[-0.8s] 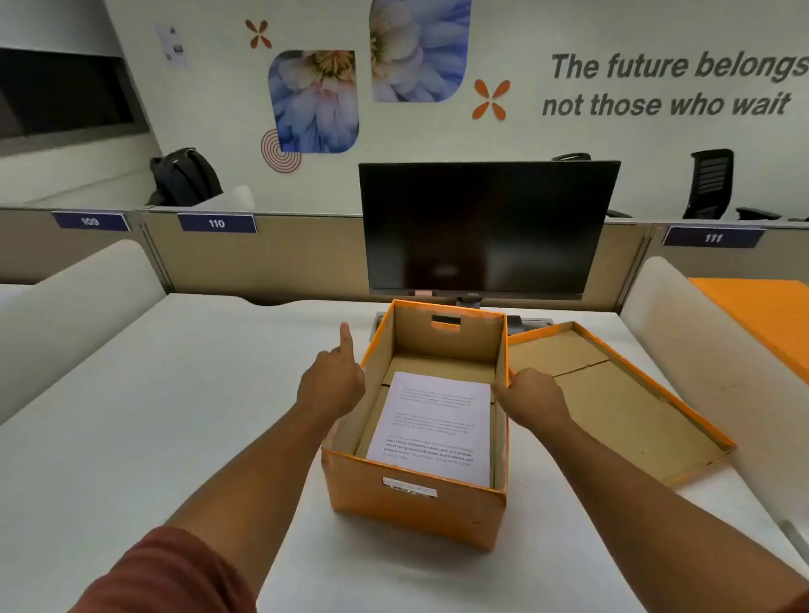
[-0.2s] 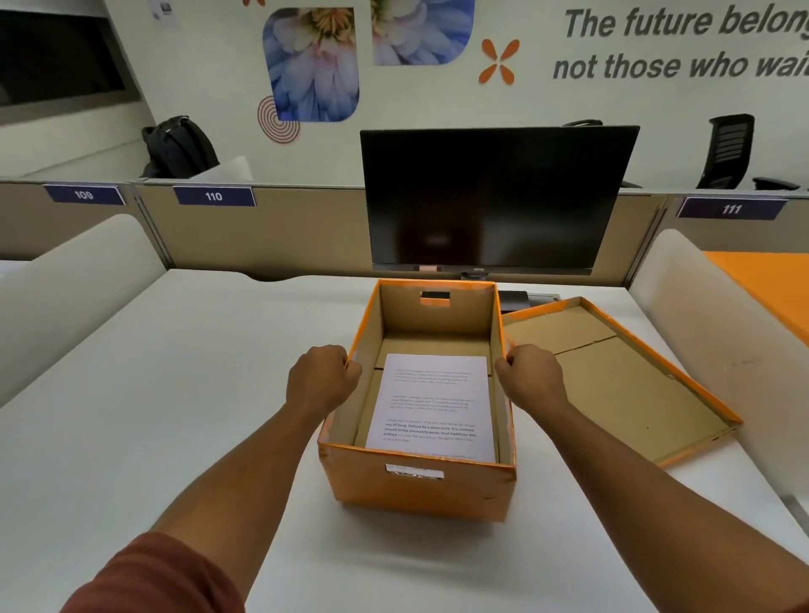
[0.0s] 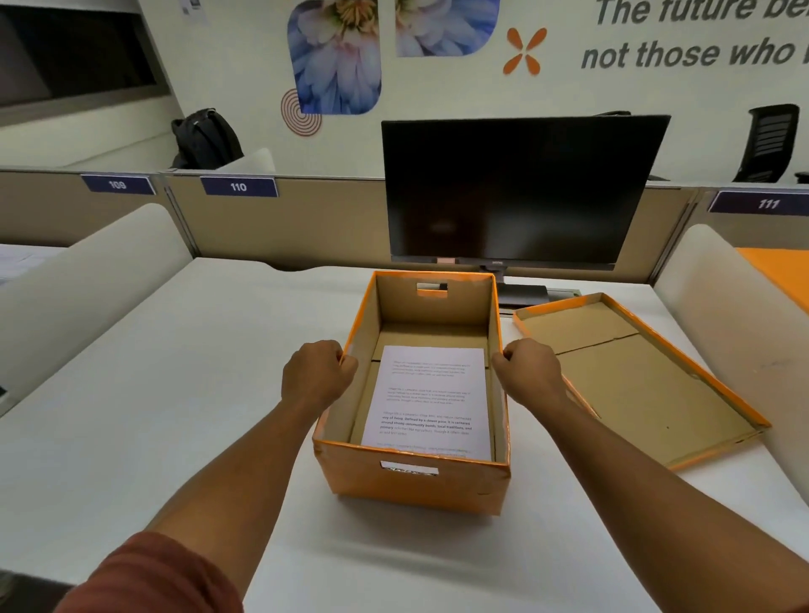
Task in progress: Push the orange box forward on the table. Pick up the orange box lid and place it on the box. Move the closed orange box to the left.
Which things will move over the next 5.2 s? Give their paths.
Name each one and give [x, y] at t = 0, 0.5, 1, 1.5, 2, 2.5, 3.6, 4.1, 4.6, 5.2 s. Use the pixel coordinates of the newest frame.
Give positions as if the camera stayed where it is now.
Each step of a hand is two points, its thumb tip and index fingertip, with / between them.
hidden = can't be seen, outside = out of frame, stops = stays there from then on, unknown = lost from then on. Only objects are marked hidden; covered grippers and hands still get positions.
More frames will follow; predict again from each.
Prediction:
orange cardboard box: [421, 394] [420, 401] [408, 487] stops
orange box lid: [635, 377] [635, 377] [644, 375] [631, 354] [563, 172] [434, 190] [407, 374] [410, 370] [412, 365] [421, 370]
left hand: [351, 357]/[340, 376] [370, 349]/[358, 338] [483, 363]/[478, 346] [478, 361]/[476, 343] [417, 347]/[417, 328] [350, 311]/[380, 329] [329, 390]/[329, 422] [334, 385]/[327, 384] [350, 378]/[341, 373] [383, 310]/[368, 294]
right hand: [499, 353]/[505, 377] [537, 375]/[543, 402] [618, 439]/[617, 436] [632, 402]/[627, 392] [632, 310]/[640, 290] [585, 278]/[573, 245] [507, 417]/[501, 428] [510, 415]/[512, 424] [489, 395]/[499, 411] [448, 311]/[459, 295]

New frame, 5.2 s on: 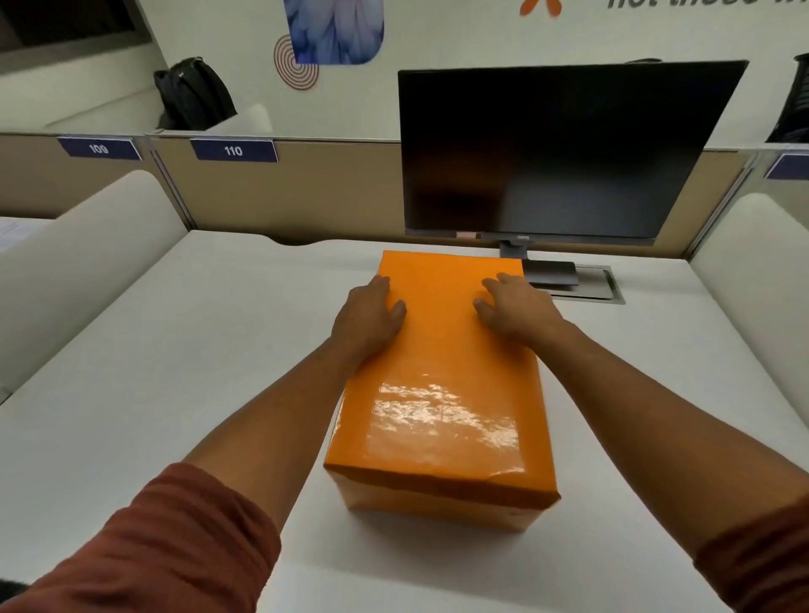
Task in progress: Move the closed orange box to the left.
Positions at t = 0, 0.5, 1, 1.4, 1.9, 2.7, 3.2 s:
orange cardboard box: [440, 499] [440, 499] [438, 503] [420, 490] [322, 454] [84, 387] [71, 371]
orange box lid: [447, 367] [445, 372] [446, 368] [425, 357] [322, 323] [127, 288] [116, 282]
left hand: [403, 299]/[384, 279] [400, 292]/[389, 278] [382, 314]/[354, 307] [356, 326]/[351, 349] [245, 303]/[247, 321] [62, 264]/[73, 282] [56, 259]/[56, 263]
right hand: [476, 300]/[487, 279] [472, 305]/[482, 280] [527, 317]/[525, 312] [497, 338]/[494, 341] [383, 307]/[389, 302] [170, 279]/[189, 281] [160, 274]/[185, 275]

